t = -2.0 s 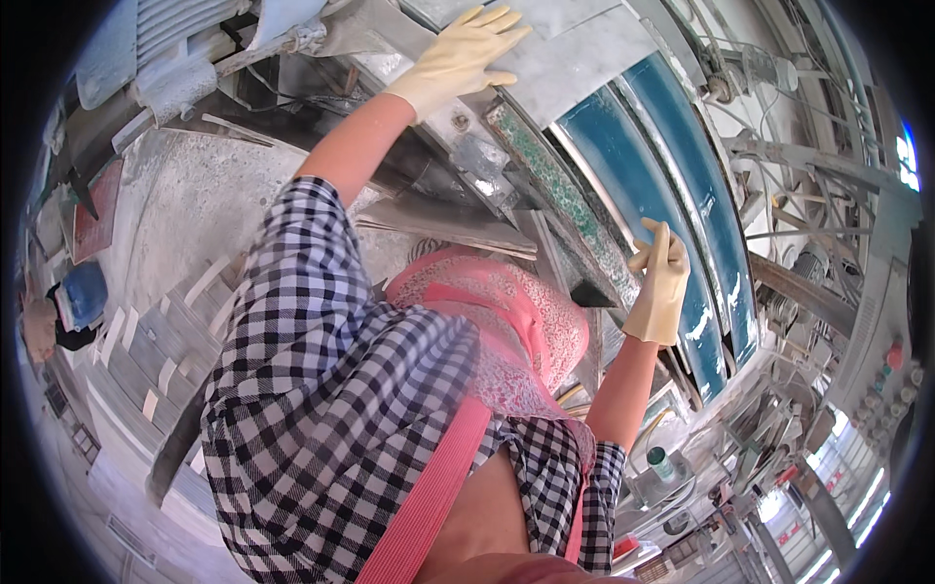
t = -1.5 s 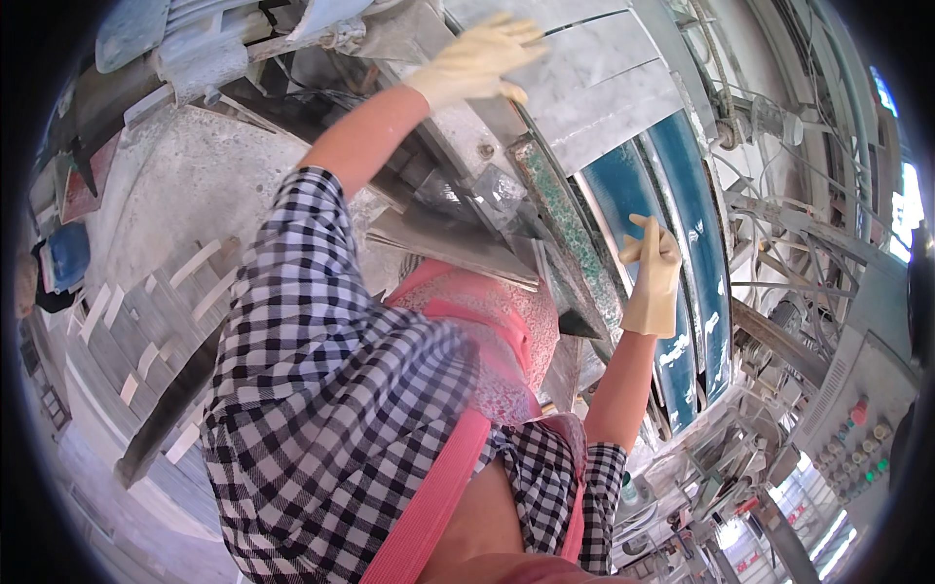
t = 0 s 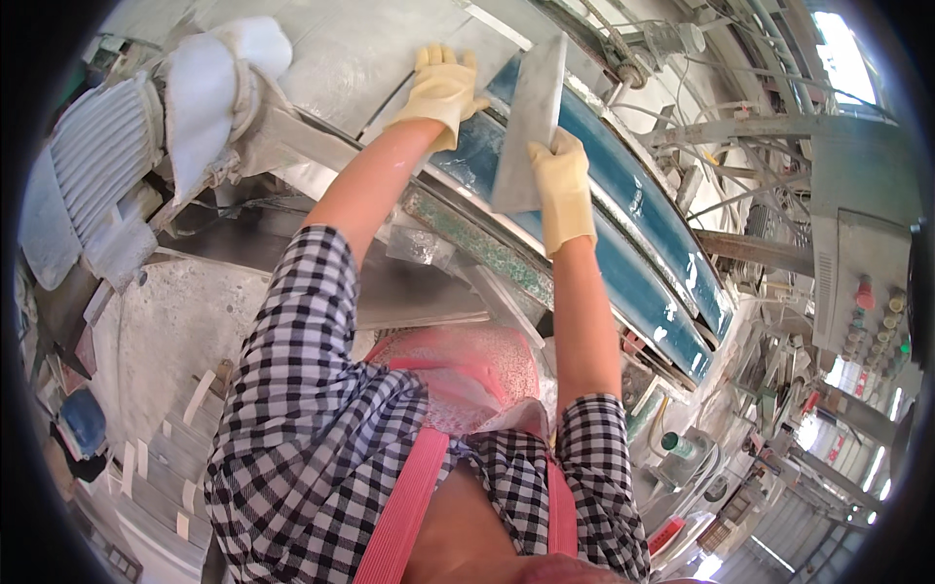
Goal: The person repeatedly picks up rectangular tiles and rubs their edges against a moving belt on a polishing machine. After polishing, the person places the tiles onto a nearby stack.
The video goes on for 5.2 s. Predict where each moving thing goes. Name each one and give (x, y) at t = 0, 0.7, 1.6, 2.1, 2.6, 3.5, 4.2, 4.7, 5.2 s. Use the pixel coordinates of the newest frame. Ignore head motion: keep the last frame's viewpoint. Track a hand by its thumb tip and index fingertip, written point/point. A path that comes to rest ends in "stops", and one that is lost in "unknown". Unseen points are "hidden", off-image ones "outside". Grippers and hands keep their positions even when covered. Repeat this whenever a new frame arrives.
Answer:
grey rectangular marble tile: (529, 124) (540, 128) (533, 111) (541, 113) (545, 173) (591, 149) (576, 120) (574, 133) (583, 207)
grey rectangular marble tile: (465, 61) (441, 89) hidden hidden hidden hidden hidden hidden hidden
grey rectangular marble tile: hidden hidden (414, 52) (488, 110) hidden hidden hidden hidden hidden
grey rectangular marble tile: hidden hidden hidden (360, 49) (387, 52) (431, 59) (542, 124) hidden hidden
left hand: (478, 94)/(463, 53) (469, 57)/(470, 49) (421, 76)/(402, 45) (480, 81)/(478, 80) (527, 99)/(531, 91) (433, 76)/(420, 72) (512, 95)/(514, 87) (538, 114)/(533, 114) (519, 172)/(536, 127)
right hand: (527, 145)/(538, 135) (546, 161)/(556, 151) (533, 159)/(555, 135) (524, 147)/(559, 132) (520, 142)/(525, 134) (578, 195)/(584, 189) (567, 159)/(595, 149) (558, 187)/(589, 166) (619, 265)/(641, 224)

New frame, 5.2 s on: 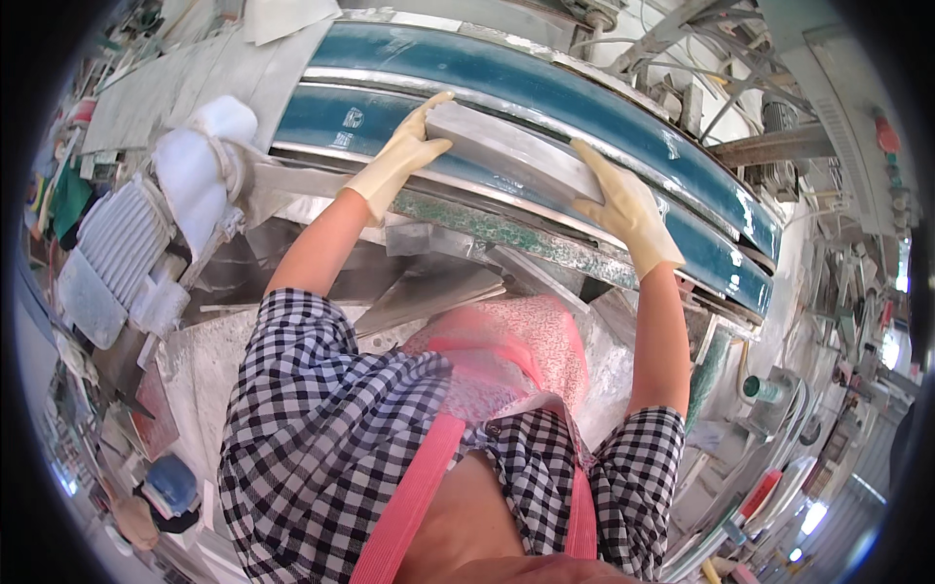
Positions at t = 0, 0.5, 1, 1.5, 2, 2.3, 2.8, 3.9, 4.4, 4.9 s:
grey rectangular marble tile: (514, 152) (576, 170) (550, 166) (654, 376) outside outside outside outside outside (486, 583)
left hand: (445, 142)/(447, 93) (434, 142)/(437, 101) (428, 132)/(422, 104) (574, 223)/(569, 201) (575, 524)/(584, 503) (516, 551)/(519, 536) (501, 545)/(504, 531) (496, 541)/(508, 526) (499, 553)/(506, 543) (499, 558)/(499, 548)
right hand: (587, 203)/(592, 147) (586, 209)/(619, 182) (563, 190)/(593, 179) (665, 395)/(658, 377) (516, 572)/(513, 559) (450, 561)/(442, 547) (431, 546)/(420, 532) (481, 531)/(489, 524) (478, 534)/(484, 527) (426, 529)/(426, 532)

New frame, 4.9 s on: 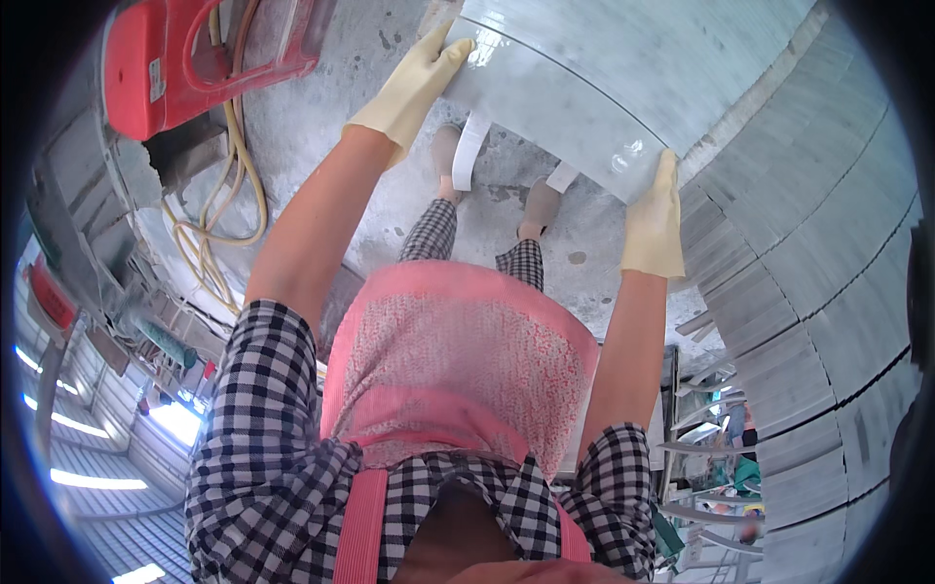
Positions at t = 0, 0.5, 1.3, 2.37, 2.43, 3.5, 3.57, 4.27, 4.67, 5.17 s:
grey rectangular marble tile: (558, 109) (555, 86) outside stops
left hand: (478, 40)/(475, 24) (469, 33)/(457, 26) (311, 233)/(305, 231) (290, 225)/(298, 219) (284, 231)/(295, 226) (389, 311)/(393, 299) (392, 311)/(397, 301) (320, 283)/(329, 272) (228, 304)/(241, 298) unknown
right hand: (656, 188)/(665, 152) (671, 153)/(662, 149) (613, 216)/(614, 209) (679, 207)/(675, 195) (682, 188)/(681, 171) (689, 117)/(677, 96) (673, 118)/(664, 103) (618, 117)/(620, 126) unknown

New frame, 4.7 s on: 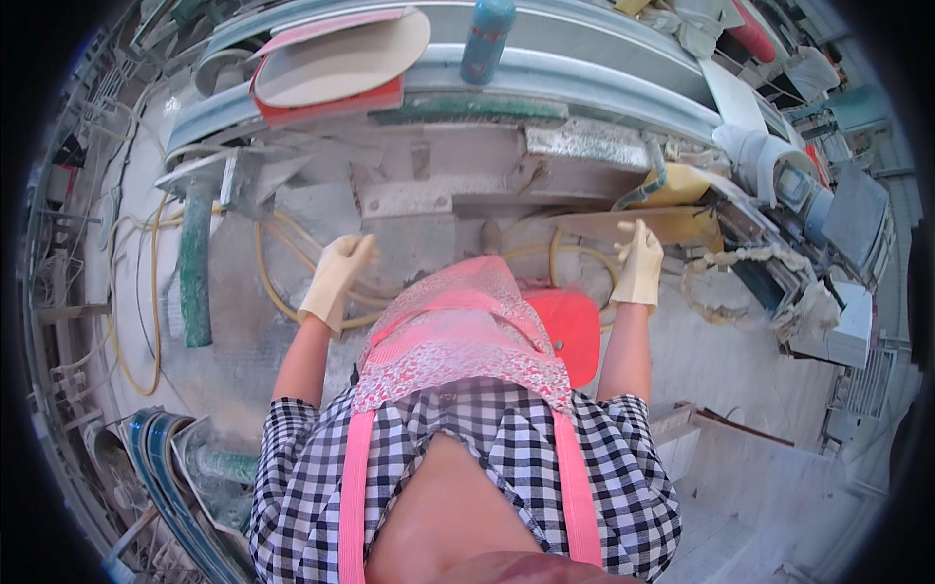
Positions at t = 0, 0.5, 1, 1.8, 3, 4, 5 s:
long white spacer strip: hidden hidden outside outside (672, 146) (566, 369) (610, 356)
long white spacer strip: hidden hidden hidden hidden (647, 144) (512, 290) (589, 343)
left hand: (368, 242)/(372, 251) (586, 77)/(584, 54) (574, 82)/(570, 63) (565, 87)/(567, 72) (579, 212)/(582, 191) (616, 188)/(620, 186) (665, 344)/(659, 335)
right hand: (640, 220)/(623, 226) (649, 19)/(638, 23) outside outside (692, 342)/(685, 341) (503, 495)/(504, 491) (456, 457)/(450, 457)

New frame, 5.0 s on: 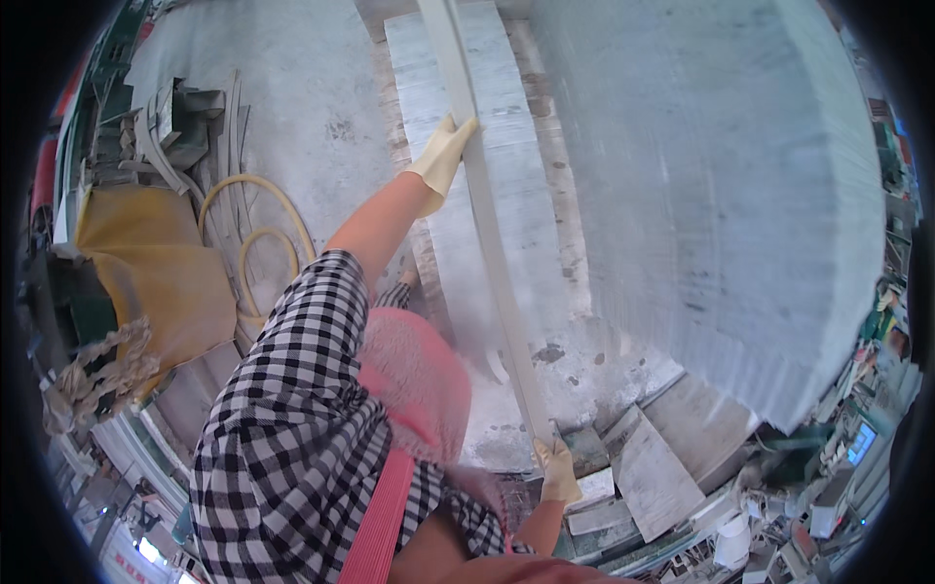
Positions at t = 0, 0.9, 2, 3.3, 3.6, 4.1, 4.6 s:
long white spacer strip: (485, 212) (472, 260) (497, 233) (527, 271) (527, 293) (501, 212) (505, 212)
long white spacer strip: (482, 212) (461, 259) (451, 230) (474, 273) (468, 282) (442, 203) (441, 203)
left hand: (476, 122)/(471, 115) (431, 193)/(444, 180) (464, 143)/(488, 131) (485, 178)/(506, 158) (482, 186)/(501, 158) (461, 261)/(474, 258) (457, 249)/(465, 242)
right hand: (536, 438)/(538, 437) (541, 432)/(541, 431) (534, 413)/(525, 414) (570, 427)/(568, 423) (564, 415)/(564, 414) (553, 405)/(549, 403) (557, 405)/(554, 405)

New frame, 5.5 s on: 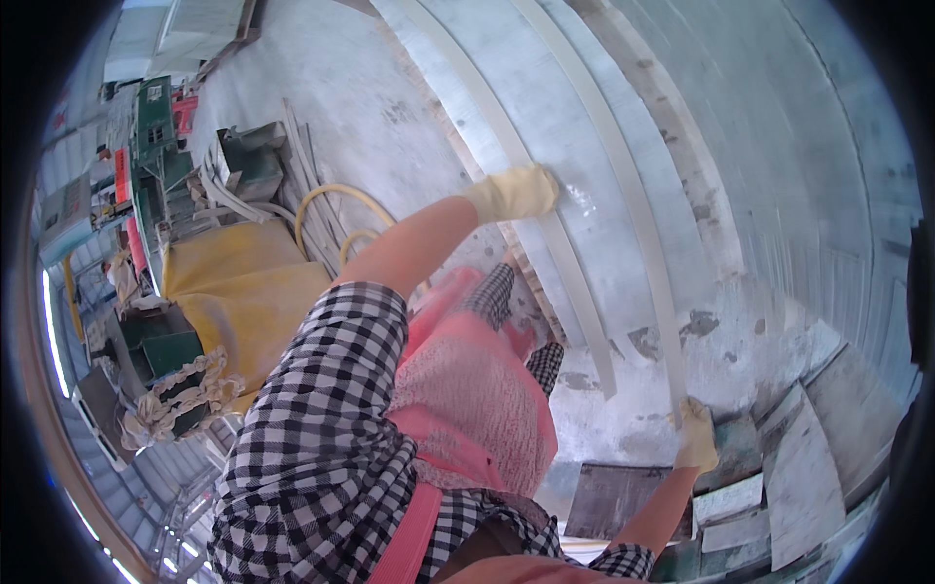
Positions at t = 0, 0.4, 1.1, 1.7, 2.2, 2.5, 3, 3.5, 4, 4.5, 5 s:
long white spacer strip: (619, 158) (671, 284) (628, 159) (636, 150) (629, 152) (654, 216) (643, 245) (643, 245) (643, 245) (668, 255) (635, 153)
long white spacer strip: (514, 149) (552, 242) (508, 148) (509, 145) (512, 147) (551, 236) (526, 283) stops
left hand: (534, 188)/(533, 186) (513, 181)/(533, 176) (521, 188)/(529, 181) (522, 190)/(539, 181) (520, 192)/(542, 180) (523, 191)/(544, 180) (403, 298)/(402, 270) (404, 322)/(399, 296) (404, 350)/(399, 329) (410, 391)/(405, 372) (421, 396)/(413, 377)
right hand: (685, 400)/(682, 399) (693, 381)/(700, 373) (675, 341)/(695, 325) (687, 342)/(705, 323) (672, 348)/(688, 333) (679, 343)/(699, 328) (620, 435)/(628, 424) (633, 422)/(635, 414) (630, 331)/(649, 308) (648, 315)/(666, 291) (577, 359)/(609, 321)

